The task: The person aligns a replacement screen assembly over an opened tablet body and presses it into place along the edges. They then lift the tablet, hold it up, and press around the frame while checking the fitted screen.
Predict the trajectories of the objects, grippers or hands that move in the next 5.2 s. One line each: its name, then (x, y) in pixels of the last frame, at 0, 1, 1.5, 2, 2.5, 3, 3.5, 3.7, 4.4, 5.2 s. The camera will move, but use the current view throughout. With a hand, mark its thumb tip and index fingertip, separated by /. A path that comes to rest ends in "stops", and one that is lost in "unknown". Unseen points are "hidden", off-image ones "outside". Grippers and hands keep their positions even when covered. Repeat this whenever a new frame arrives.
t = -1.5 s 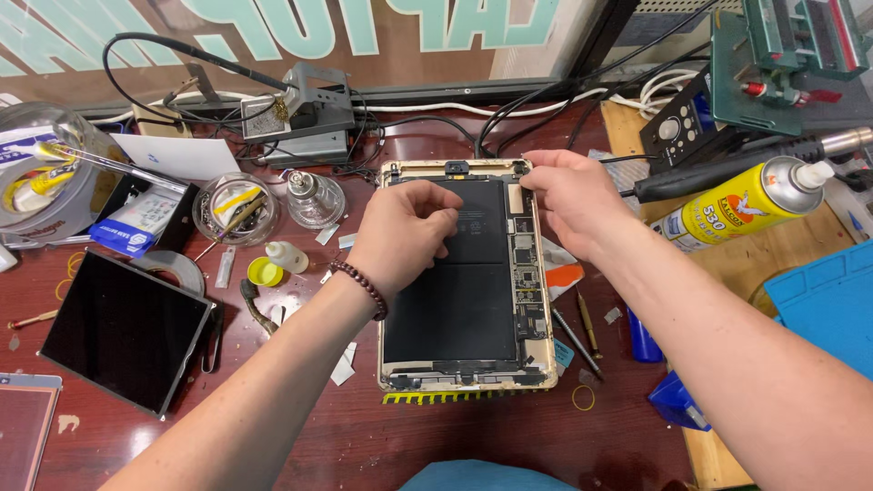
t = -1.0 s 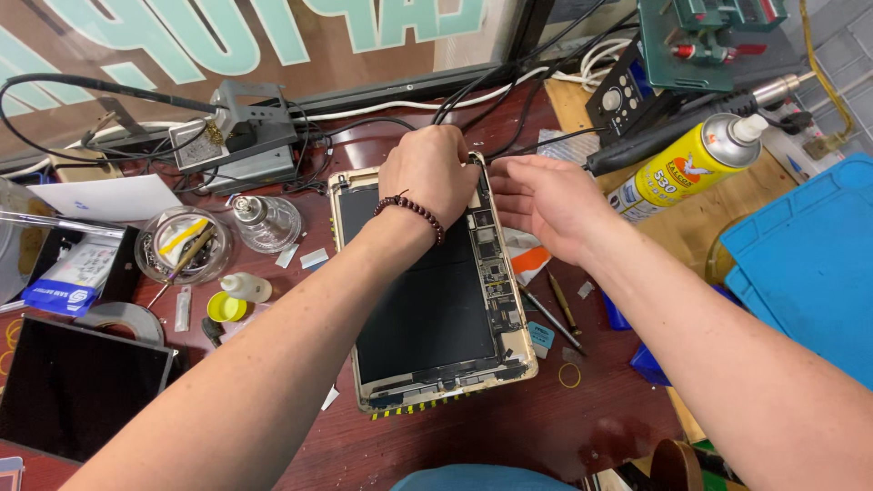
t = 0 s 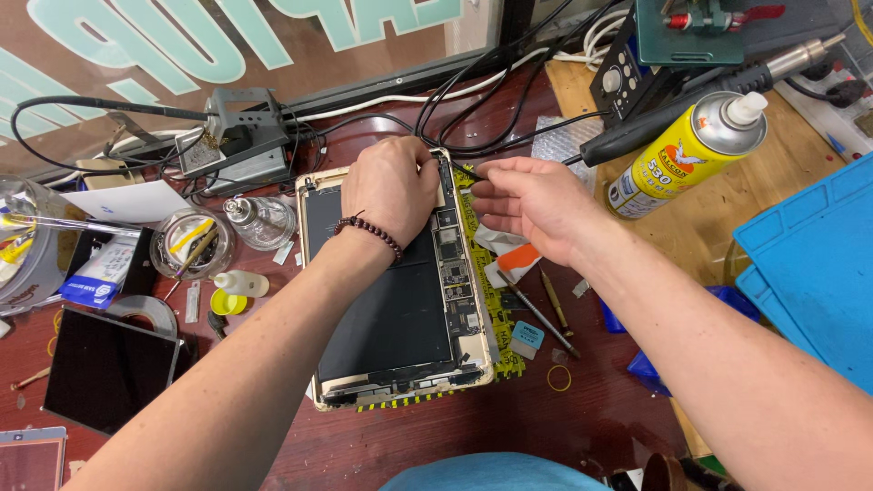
opened gold tablet body with exposed battery: (397, 280) (400, 281) (405, 278) (413, 279) (411, 276) (405, 267) (394, 264) (390, 263) (396, 263) (398, 267)
left hand: (432, 162)/(428, 164) (408, 159)/(394, 154) (320, 231)/(329, 230) (330, 239)/(336, 238) (311, 234)/(321, 232) (301, 223)/(309, 227) (286, 217)/(300, 214) (271, 215)/(296, 204) (295, 219)/(313, 215) (298, 225)/(317, 221)
right hand: (495, 172)/(481, 173) (480, 175)/(475, 155) (456, 165)/(450, 151) (464, 170)/(468, 150) (462, 142)/(457, 135) (458, 134)/(454, 133) (470, 130)/(465, 116) (474, 132)/(471, 117) (471, 122)/(467, 129) (460, 134)/(455, 120)

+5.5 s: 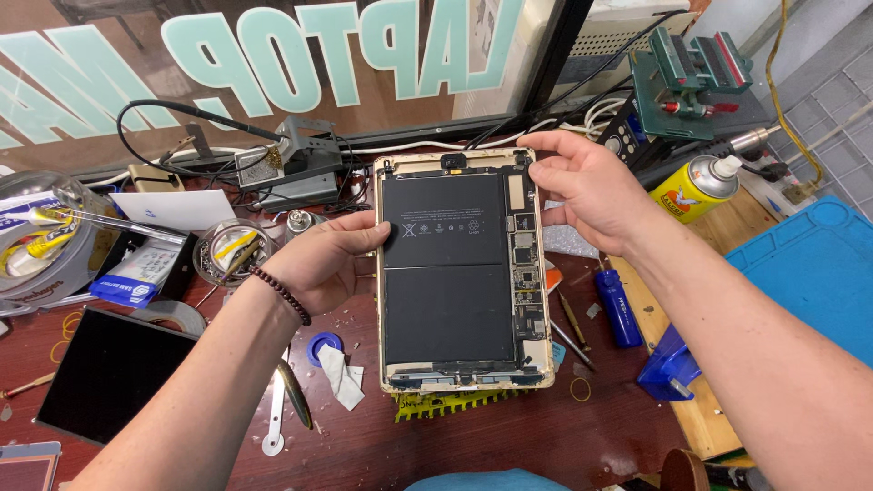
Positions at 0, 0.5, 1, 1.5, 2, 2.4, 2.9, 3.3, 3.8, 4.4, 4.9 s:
opened gold tablet body with exposed battery: (461, 269) (460, 270) (464, 267) (461, 273) (462, 274) (463, 272) (461, 276) (447, 281) stops
left hand: (386, 225)/(399, 224) (383, 226)/(397, 222) (385, 219)/(399, 217) (387, 225)/(399, 225) (388, 227)/(397, 229) (389, 224)/(403, 224) (382, 231)/(391, 233) (370, 248)/(381, 246) (387, 251)/(388, 242) (407, 248)/(398, 229) (406, 247)/(398, 229)
right hand: (533, 167)/(517, 147) (534, 168)/(518, 149) (532, 169)/(519, 150) (524, 182)/(519, 158) (521, 180)/(516, 161) (522, 179)/(515, 159) (505, 177)/(506, 148) (486, 198)/(477, 184) (480, 204)/(469, 187) (481, 205)/(468, 188) (477, 193)/(467, 188)

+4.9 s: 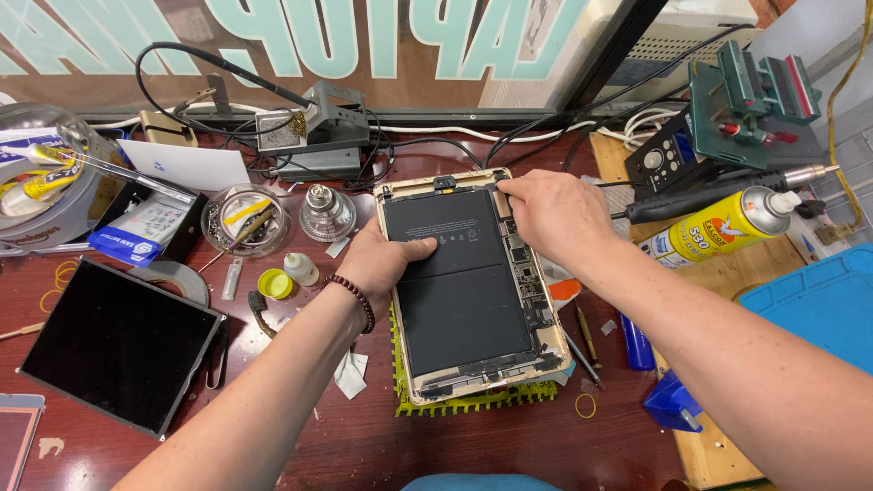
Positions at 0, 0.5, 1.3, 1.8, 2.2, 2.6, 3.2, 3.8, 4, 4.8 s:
left hand: (433, 242)/(425, 221) (431, 244)/(421, 223) (408, 234)/(413, 228) (390, 224)/(404, 226) (403, 231)/(411, 232) stops
right hand: (516, 195)/(505, 188) (514, 199)/(505, 180) (524, 207)/(522, 204) (520, 207)/(518, 208) (509, 209)/(518, 193) (506, 202)/(510, 198) (505, 198)/(509, 197) (516, 214)/(516, 197) (511, 218)/(504, 202) (515, 213)/(505, 204)

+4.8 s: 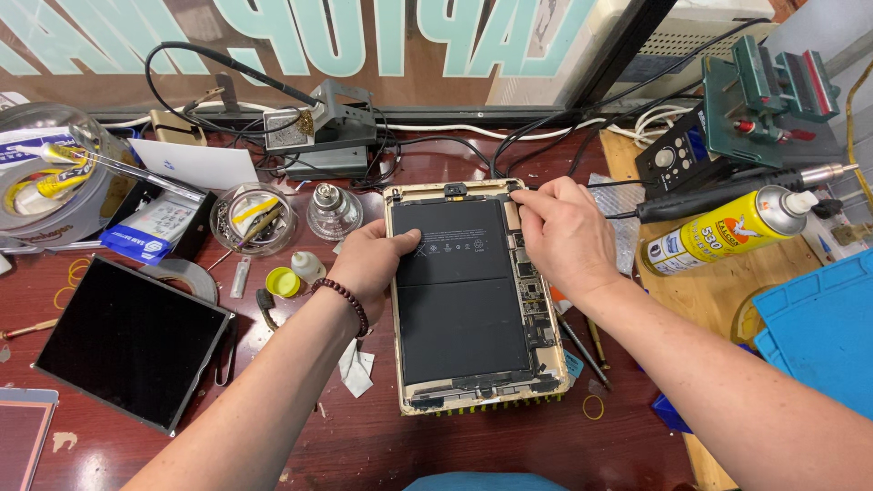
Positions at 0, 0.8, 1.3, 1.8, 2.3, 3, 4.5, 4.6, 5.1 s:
right hand: (527, 209)/(517, 200) (522, 213)/(513, 200) (522, 212)/(516, 199) (523, 204)/(515, 191) (518, 193)/(519, 183) (515, 186)/(514, 182) (516, 214)/(510, 200) (517, 210)/(510, 199) (518, 212)/(517, 207)

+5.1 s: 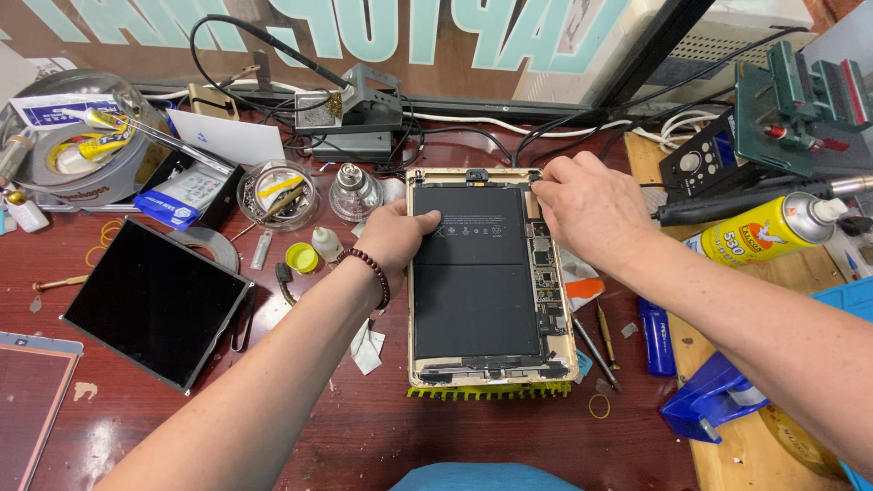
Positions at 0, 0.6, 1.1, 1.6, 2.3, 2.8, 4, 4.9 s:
left hand: (437, 213)/(440, 212) (436, 212)/(440, 209) (438, 212)/(442, 209) (438, 215)/(440, 213) (437, 216)/(440, 215) (438, 214)/(442, 211) (415, 206)/(440, 220) (392, 211)/(428, 222)
right hand: (546, 203)/(545, 198) (544, 200)/(540, 187) (543, 195)/(535, 189) (543, 200)/(537, 194) (544, 203)/(536, 192) (548, 198)/(541, 182) (563, 239)/(557, 246) (558, 267)/(544, 264)

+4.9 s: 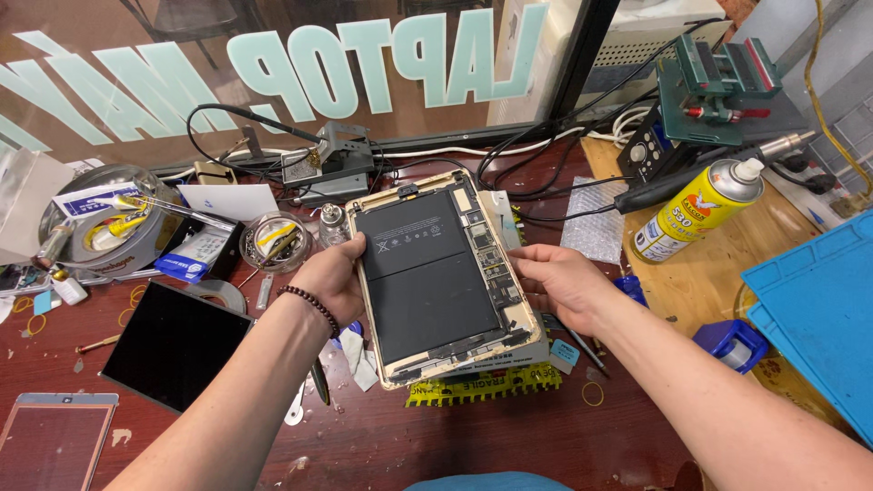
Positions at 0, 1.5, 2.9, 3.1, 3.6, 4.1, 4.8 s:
opened gold tablet body with exposed battery: (442, 277) (415, 253) (446, 255) (456, 256) (459, 256) (463, 246) (463, 246)
left hand: (361, 233)/(396, 239) (325, 230)/(349, 230) (328, 258)/(387, 285) (334, 268)/(402, 299) (315, 254)/(383, 270) (326, 278)/(333, 291) (163, 363)/(166, 374)
right hand: (512, 258)/(502, 259) (541, 225)/(527, 217) (541, 213)/(520, 215) (544, 208)/(524, 213) (548, 205)/(526, 212) (543, 149)/(536, 155) (249, 291)/(257, 289)

